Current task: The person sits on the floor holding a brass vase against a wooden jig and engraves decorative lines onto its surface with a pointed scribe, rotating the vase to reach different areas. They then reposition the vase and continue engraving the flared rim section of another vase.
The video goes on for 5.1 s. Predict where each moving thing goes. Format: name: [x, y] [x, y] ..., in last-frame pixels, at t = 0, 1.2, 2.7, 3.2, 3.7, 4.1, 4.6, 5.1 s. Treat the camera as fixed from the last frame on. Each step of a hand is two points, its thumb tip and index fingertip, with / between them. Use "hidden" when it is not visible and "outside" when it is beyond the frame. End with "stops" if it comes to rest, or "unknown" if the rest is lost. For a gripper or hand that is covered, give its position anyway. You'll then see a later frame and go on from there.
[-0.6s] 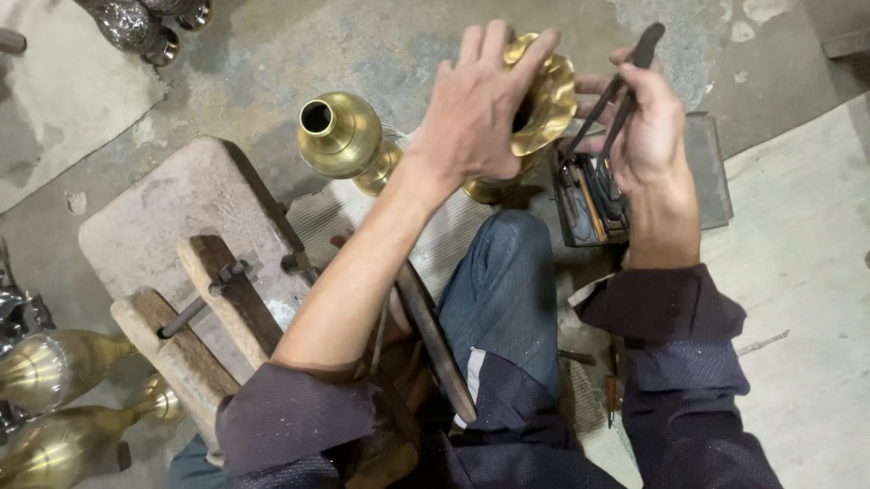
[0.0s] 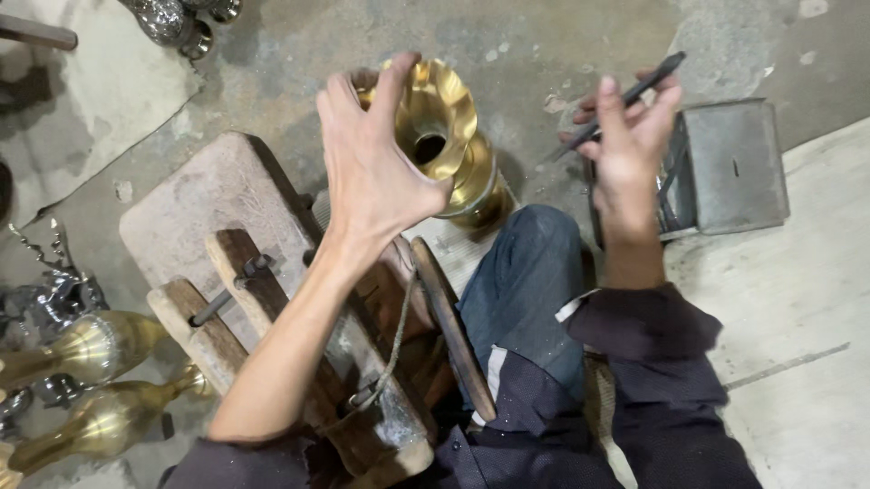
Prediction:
brass vase with fluted rim: [446, 147] [424, 183] stops
dark metal divider scribe: [618, 103] [528, 147] [537, 149] [539, 151] [539, 154] [539, 160] stops
left hand: [441, 169]/[410, 59] [457, 242]/[438, 201] [459, 239]/[442, 199] [459, 241]/[444, 201] [468, 236]/[446, 199] [479, 233]/[449, 196] [461, 244]/[440, 203] [477, 236]/[447, 198]
right hand: [609, 83]/[639, 73] [496, 137]/[553, 115] [486, 160]/[543, 130] [489, 158]/[539, 134] [490, 159]/[539, 138] [490, 164]/[541, 143] stops

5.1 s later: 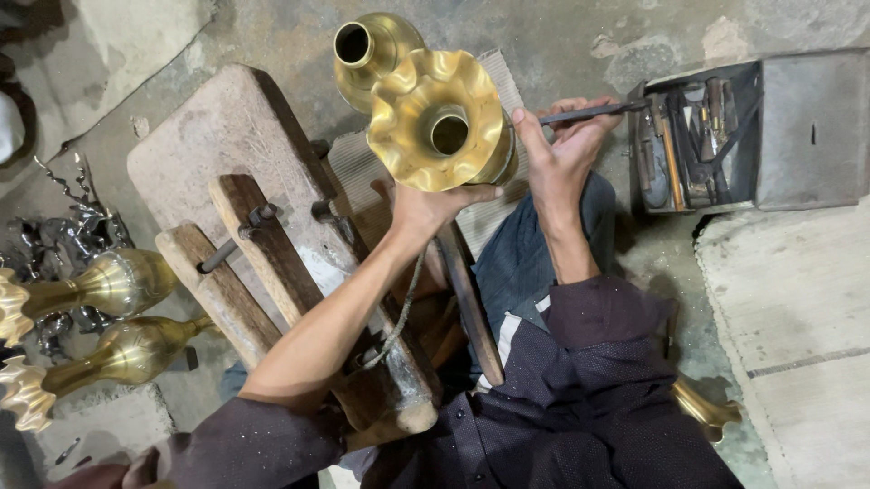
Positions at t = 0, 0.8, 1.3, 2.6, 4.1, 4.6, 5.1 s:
dark metal divider scribe: [579, 114] [578, 120] [579, 119] [581, 130] [581, 132] [581, 132] [583, 141]
right hand: [521, 114]/[586, 95] [520, 118]/[587, 98] [521, 117]/[589, 97] [522, 122]/[586, 111] [522, 123]/[587, 112] [521, 123]/[587, 111] [521, 129]/[589, 119]

